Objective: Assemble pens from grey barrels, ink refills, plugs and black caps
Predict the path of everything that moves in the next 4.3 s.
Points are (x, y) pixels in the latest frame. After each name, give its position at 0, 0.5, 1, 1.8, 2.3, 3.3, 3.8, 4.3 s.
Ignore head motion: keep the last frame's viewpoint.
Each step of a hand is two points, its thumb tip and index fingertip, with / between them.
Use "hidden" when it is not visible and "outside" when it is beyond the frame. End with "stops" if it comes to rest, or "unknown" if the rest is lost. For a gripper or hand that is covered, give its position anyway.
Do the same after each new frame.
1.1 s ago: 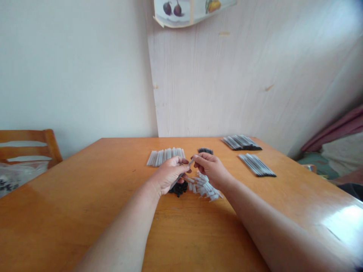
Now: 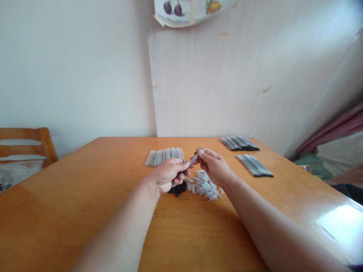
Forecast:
translucent grey pen barrel: (184, 169) (183, 170) (176, 163) (168, 160) (171, 159) (173, 153) stops
small black end plug: hidden hidden hidden (168, 176) (175, 173) (185, 164) stops
translucent pen cap: (195, 157) (213, 146) (202, 153) (189, 175) hidden hidden hidden hidden
left hand: (191, 164)/(192, 168) (189, 163)/(190, 168) (180, 158)/(182, 160) (169, 155)/(172, 154) (172, 155)/(173, 153) (178, 154)/(177, 155) stops
right hand: (200, 151)/(197, 156) (219, 141)/(215, 143) (206, 151)/(204, 153) (191, 173)/(192, 174) (187, 170)/(189, 177) (184, 167)/(187, 169) stops

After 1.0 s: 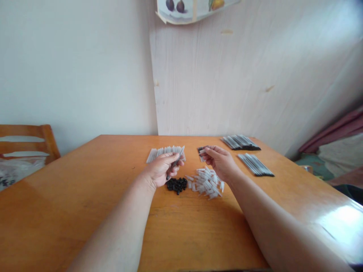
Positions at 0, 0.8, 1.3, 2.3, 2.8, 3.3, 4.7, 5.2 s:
translucent grey pen barrel: (176, 161) (168, 158) (172, 157) (174, 151) (174, 151) (175, 152) (170, 151) (165, 153)
small black end plug: hidden (168, 174) (176, 172) (186, 162) (186, 162) (186, 163) hidden hidden
translucent pen cap: (203, 152) (190, 174) hidden hidden hidden hidden hidden hidden
left hand: (181, 156)/(182, 158) (170, 154)/(173, 152) (172, 153)/(174, 151) (179, 152)/(178, 153) (180, 153)/(177, 153) (180, 153)/(177, 154) (175, 151)/(172, 152) (168, 151)/(168, 151)
right hand: (206, 149)/(204, 152) (192, 171)/(192, 173) (187, 168)/(189, 175) (184, 165)/(187, 167) (186, 164)/(188, 169) (185, 166)/(189, 168) (187, 168)/(190, 170) (190, 174)/(194, 175)

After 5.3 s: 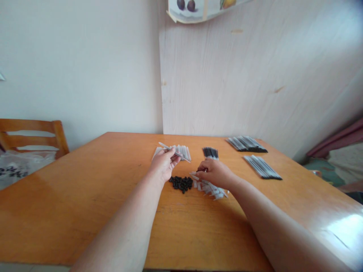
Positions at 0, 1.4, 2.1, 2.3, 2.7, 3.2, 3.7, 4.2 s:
translucent grey pen barrel: (172, 151) (152, 148) (161, 147) (163, 148) (164, 150) (165, 153) hidden hidden
thin black ink refill: hidden (202, 151) (217, 155) stops
left hand: (175, 149)/(175, 150) (157, 145)/(157, 147) (165, 151)/(165, 151) (165, 155)/(166, 156) (165, 159)/(165, 156) (167, 159)/(166, 155) (164, 155)/(166, 151) (164, 152)/(164, 151)
right hand: (197, 173)/(200, 174) (211, 158)/(212, 164) (222, 160)/(224, 164) (222, 161)/(222, 162) (222, 161)/(221, 162) (221, 161)/(221, 163) (222, 161)/(222, 163) (223, 160)/(224, 160)

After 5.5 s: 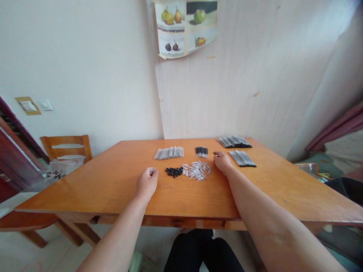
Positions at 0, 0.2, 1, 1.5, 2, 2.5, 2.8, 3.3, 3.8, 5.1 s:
thin black ink refill: (207, 152) (207, 152) (207, 152) (207, 152) (207, 152) hidden hidden hidden hidden (195, 149)
left hand: (157, 171)/(157, 170) (157, 171)/(158, 172) (159, 177)/(159, 175) (162, 152)/(162, 151) (174, 147)/(173, 146) (178, 148)/(178, 146) (179, 149)/(179, 147) (179, 150)/(179, 148) (179, 147)/(179, 147) (165, 141)/(184, 141)
right hand: (215, 158)/(214, 154) (217, 161)/(215, 156) (219, 169)/(217, 171) (216, 161)/(217, 167) (209, 156)/(208, 156) (206, 151)/(206, 152) stops

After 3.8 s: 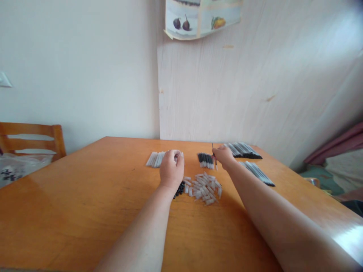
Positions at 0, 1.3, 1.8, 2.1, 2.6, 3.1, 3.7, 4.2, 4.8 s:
thin black ink refill: hidden (207, 161) (210, 158) (212, 157) (209, 154) (208, 153) (210, 155) (211, 161) (202, 170)
left hand: (181, 155)/(181, 154) (165, 146)/(190, 149) (186, 150)/(194, 155) (197, 159)/(194, 158) (194, 158)/(192, 156) (192, 156)/(189, 157) (195, 157)/(192, 160) (166, 147)/(189, 148) (167, 147)/(189, 147)

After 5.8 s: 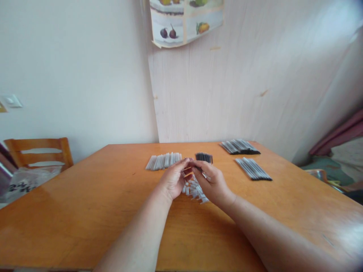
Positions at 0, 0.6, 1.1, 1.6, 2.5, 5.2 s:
thin black ink refill: (196, 165) (196, 177) (215, 157) (214, 159) stops
left hand: (188, 160)/(190, 161) (184, 159)/(185, 161) (164, 153)/(165, 159) (158, 153)/(158, 161) (154, 152)/(154, 160) unknown
right hand: (195, 172)/(189, 163) (193, 173)/(194, 178) (215, 163)/(216, 167) unknown

